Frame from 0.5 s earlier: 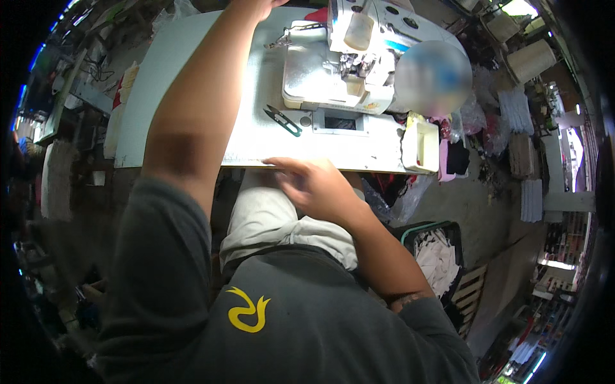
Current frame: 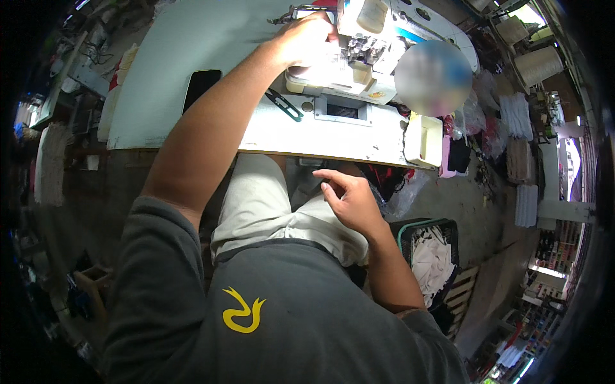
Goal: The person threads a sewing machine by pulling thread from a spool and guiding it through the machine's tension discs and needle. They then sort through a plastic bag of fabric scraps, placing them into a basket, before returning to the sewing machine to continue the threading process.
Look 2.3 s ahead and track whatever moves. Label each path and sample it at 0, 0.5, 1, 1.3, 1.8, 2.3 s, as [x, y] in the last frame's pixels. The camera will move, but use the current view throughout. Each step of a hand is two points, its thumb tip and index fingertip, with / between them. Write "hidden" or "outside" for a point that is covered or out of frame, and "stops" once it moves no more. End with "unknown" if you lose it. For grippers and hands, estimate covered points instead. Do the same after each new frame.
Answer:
dark green thread snips: [284, 105] [284, 105] [284, 105] [287, 110] [321, 135] [320, 121]
left hand: [332, 44]/[328, 38] [285, 33]/[285, 32] [334, 50]/[332, 39] [315, 44]/[315, 36] [330, 63]/[326, 54] [320, 68]/[316, 65]
right hand: [326, 187]/[320, 174] [329, 148]/[322, 137] [294, 122]/[302, 104] [296, 123]/[300, 114] [331, 147]/[334, 139] [330, 133]/[333, 129]

